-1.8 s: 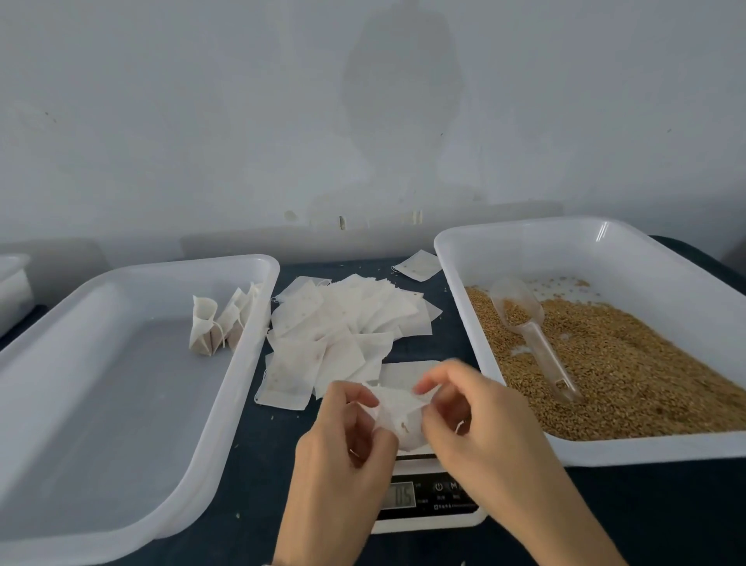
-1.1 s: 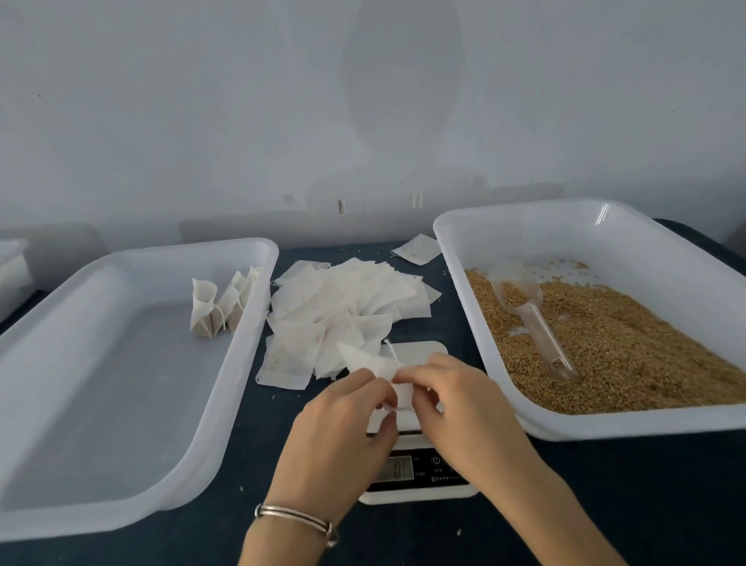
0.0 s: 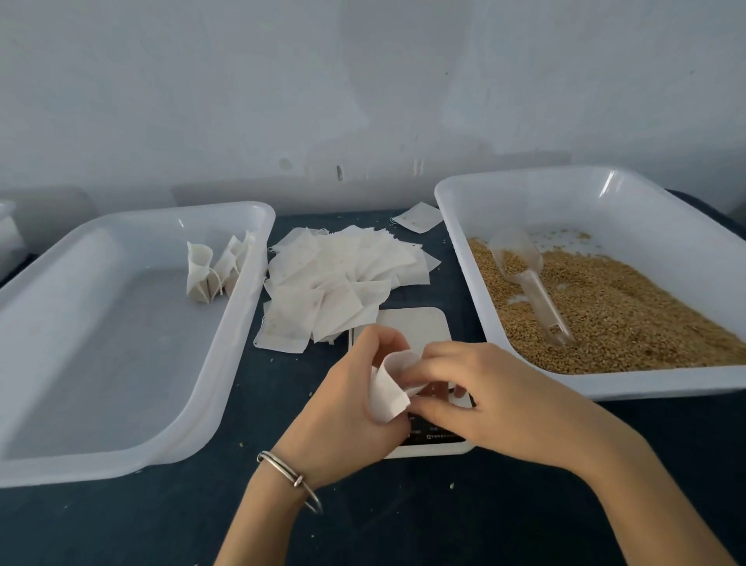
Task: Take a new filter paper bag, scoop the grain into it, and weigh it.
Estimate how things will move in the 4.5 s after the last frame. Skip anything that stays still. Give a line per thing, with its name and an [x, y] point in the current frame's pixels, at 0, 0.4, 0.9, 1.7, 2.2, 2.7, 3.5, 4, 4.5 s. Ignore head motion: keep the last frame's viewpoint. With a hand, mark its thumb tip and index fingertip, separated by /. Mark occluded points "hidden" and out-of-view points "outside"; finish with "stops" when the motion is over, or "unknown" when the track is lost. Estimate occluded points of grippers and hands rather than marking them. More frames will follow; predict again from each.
clear plastic scoop: [528, 280] [528, 280] [554, 267] [588, 308] [623, 293] [597, 271] [510, 285] [494, 277] [493, 278]
white filter paper bag: [393, 385] [388, 374] [389, 359] [392, 351] [391, 350] [395, 339] [399, 338] stops
left hand: [410, 405]/[411, 358] [404, 389]/[402, 355] [403, 373]/[406, 335] [403, 365]/[417, 328] [403, 364]/[417, 328] [414, 354]/[406, 321] [417, 351]/[409, 309] [410, 346]/[401, 303] [416, 348]/[408, 304]
right hand: [401, 400]/[374, 382] [530, 242]/[506, 247] [582, 285]/[569, 271] [622, 333]/[596, 311] [672, 316]/[637, 285] [643, 297]/[599, 265] [556, 296]/[503, 268] [532, 284]/[488, 264] [530, 286]/[488, 271]

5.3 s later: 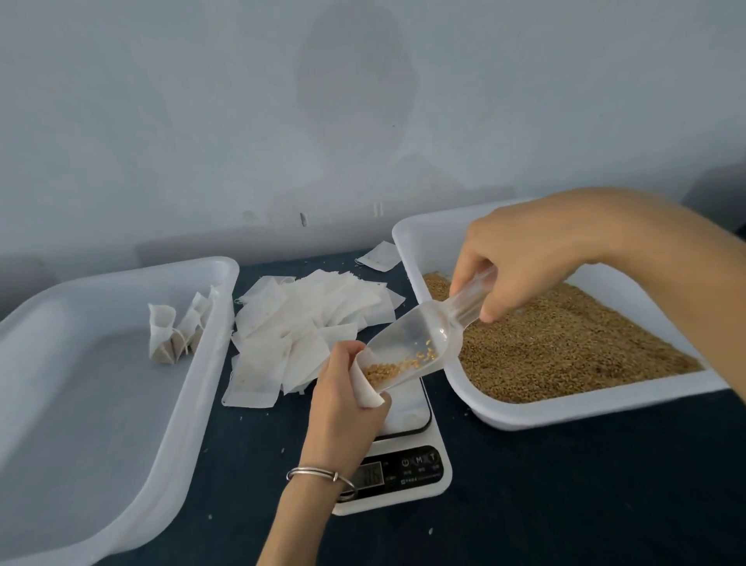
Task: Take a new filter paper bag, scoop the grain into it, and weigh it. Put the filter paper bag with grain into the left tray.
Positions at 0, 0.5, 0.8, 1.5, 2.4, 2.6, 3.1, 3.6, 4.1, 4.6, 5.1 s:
clear plastic scoop: [437, 327] [449, 332] [456, 320] [479, 316] [489, 313] [502, 303] [501, 308] [507, 312] [492, 321] [482, 322] [480, 334]
white filter paper bag: [365, 380] [360, 381] [364, 356] [385, 393] [385, 393] [385, 393] [356, 355] [363, 339] [116, 287] [170, 327] [151, 335]
left hand: [383, 393]/[377, 359] [378, 390]/[370, 357] [375, 364]/[374, 330] [250, 364]/[269, 353] [284, 387]/[297, 388] [417, 418]/[389, 361] [348, 353]/[371, 364] [378, 333]/[385, 323] [103, 272]/[125, 302] [170, 335]/[159, 332] [329, 348]/[311, 346]
right hand: [471, 321]/[442, 313] [499, 339]/[464, 327] [505, 338]/[478, 312] [538, 336]/[506, 295] [544, 335]/[519, 295] [543, 320]/[531, 301] [528, 322]/[522, 317] [527, 325]/[525, 318] [508, 337]/[509, 294] [503, 331]/[509, 297] [482, 329]/[484, 291]

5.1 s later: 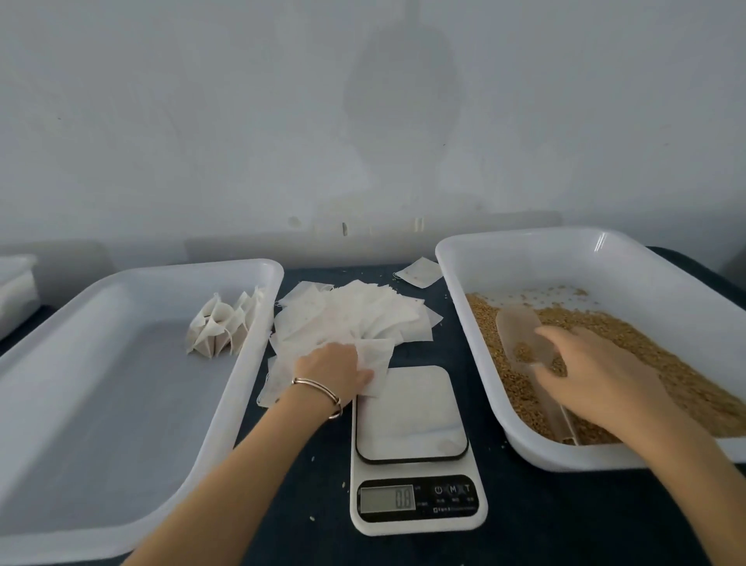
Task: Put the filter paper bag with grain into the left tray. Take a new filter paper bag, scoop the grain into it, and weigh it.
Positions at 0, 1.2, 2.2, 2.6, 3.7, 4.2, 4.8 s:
white filter paper bag: [350, 366] [390, 414] [391, 417] [403, 421] [399, 452] [403, 389] [388, 389]
left hand: [366, 360]/[347, 355] [365, 410]/[348, 388] [423, 431]/[398, 369] [452, 434]/[422, 396] [428, 491]/[435, 413] [425, 402]/[432, 381] [412, 397]/[408, 383]
right hand: [528, 359]/[531, 319] [417, 398]/[409, 421] [382, 416]/[378, 411] [407, 398]/[405, 412] [412, 479]/[448, 481] [413, 410]/[383, 389] [509, 350]/[535, 361]

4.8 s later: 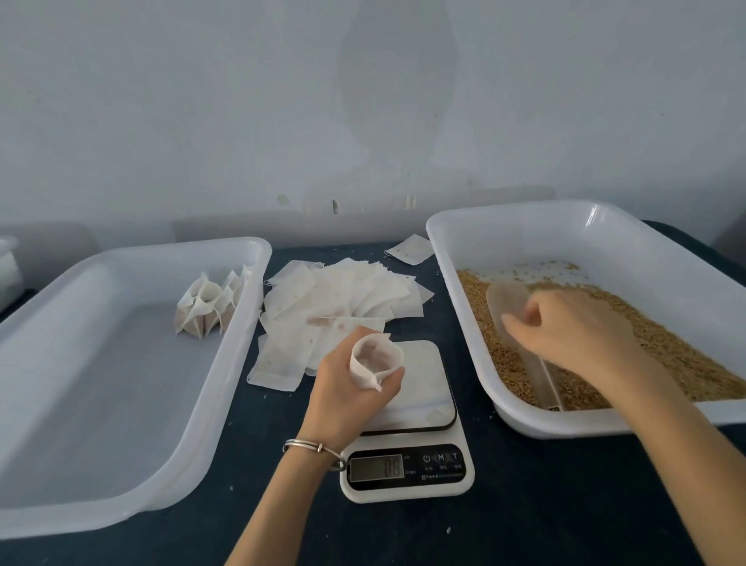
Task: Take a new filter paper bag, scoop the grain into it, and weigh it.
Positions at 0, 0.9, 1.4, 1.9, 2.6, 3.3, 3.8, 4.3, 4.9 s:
clear plastic scoop: [521, 338] [613, 367] [600, 343] [558, 326] [488, 323] [473, 312] [480, 305] [459, 306] [525, 286]
white filter paper bag: [375, 362] [380, 359] [378, 363] [382, 364] [385, 364] [397, 365] [398, 363] [394, 365] [405, 373]
left hand: [400, 370]/[395, 356] [399, 367]/[399, 348] [398, 371]/[398, 355] [400, 376]/[400, 348] [402, 375]/[394, 344] [409, 372]/[407, 349] [404, 365]/[410, 351] [402, 380]/[404, 362] [422, 378]/[417, 336]
right hand: [498, 322]/[524, 334] [683, 368]/[621, 372] [659, 376]/[613, 340] [623, 357]/[578, 314] [559, 326]/[500, 300] [540, 302]/[484, 303] [528, 285]/[472, 284] [514, 281]/[473, 285] [543, 332]/[534, 291]

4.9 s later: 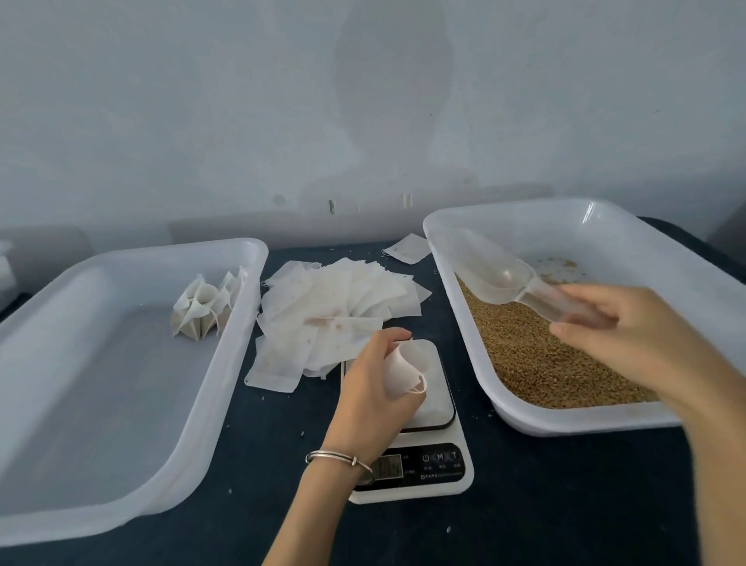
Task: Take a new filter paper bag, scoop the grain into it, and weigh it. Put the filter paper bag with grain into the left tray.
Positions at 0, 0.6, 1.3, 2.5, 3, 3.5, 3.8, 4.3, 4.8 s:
clear plastic scoop: [522, 284] [540, 289] [527, 333] stops
white filter paper bag: [403, 372] [377, 358] [397, 365] [323, 312] [167, 309] [157, 316] stops
white filter paper bag: [344, 337] [344, 337] [344, 337] [344, 337] [344, 337] [352, 327] [344, 331] [348, 362] [378, 385]
left hand: [420, 378]/[414, 335] [376, 340]/[390, 322] [224, 358]/[247, 352] [305, 304]/[309, 310] [157, 315]/[149, 320] [336, 355]/[350, 338] [316, 330]/[323, 330] [362, 401]/[373, 407] [346, 389]/[328, 390]
right hand: [540, 330]/[531, 288] [558, 333]/[554, 306] [563, 316]/[562, 287] [507, 340]/[491, 316] [494, 333]/[478, 311] [484, 338]/[467, 312] [485, 344]/[468, 319] [396, 364]/[359, 361] [400, 376]/[394, 399]

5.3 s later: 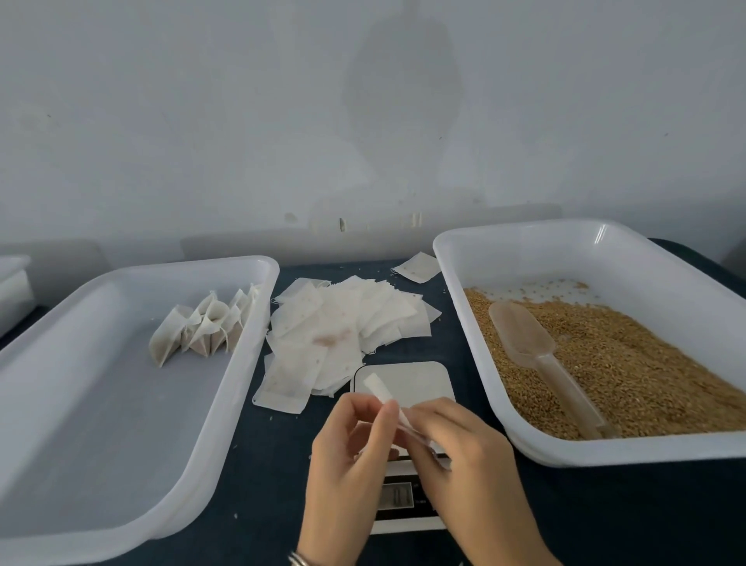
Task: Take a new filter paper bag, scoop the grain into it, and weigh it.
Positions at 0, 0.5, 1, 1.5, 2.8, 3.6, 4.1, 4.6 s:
clear plastic scoop: [542, 359] [542, 359] [542, 359] [542, 359] [596, 326] [575, 346] [546, 338] [524, 343]
white filter paper bag: [394, 411] [392, 409] [398, 431] [395, 469] [391, 380] [397, 375] [409, 373] [402, 375]
left hand: [399, 399]/[401, 423] [410, 422]/[408, 438] [382, 450]/[387, 453] [427, 487]/[408, 482] [389, 396]/[396, 379] [402, 392]/[393, 381] [414, 387]/[412, 367] [420, 394]/[403, 363]
right hand: [393, 438]/[391, 423] [416, 407]/[394, 424] [417, 439]/[403, 417] [404, 447]/[398, 433] [620, 326]/[604, 317] [613, 371]/[591, 341] [608, 354]/[560, 312] [556, 346]/[513, 315]

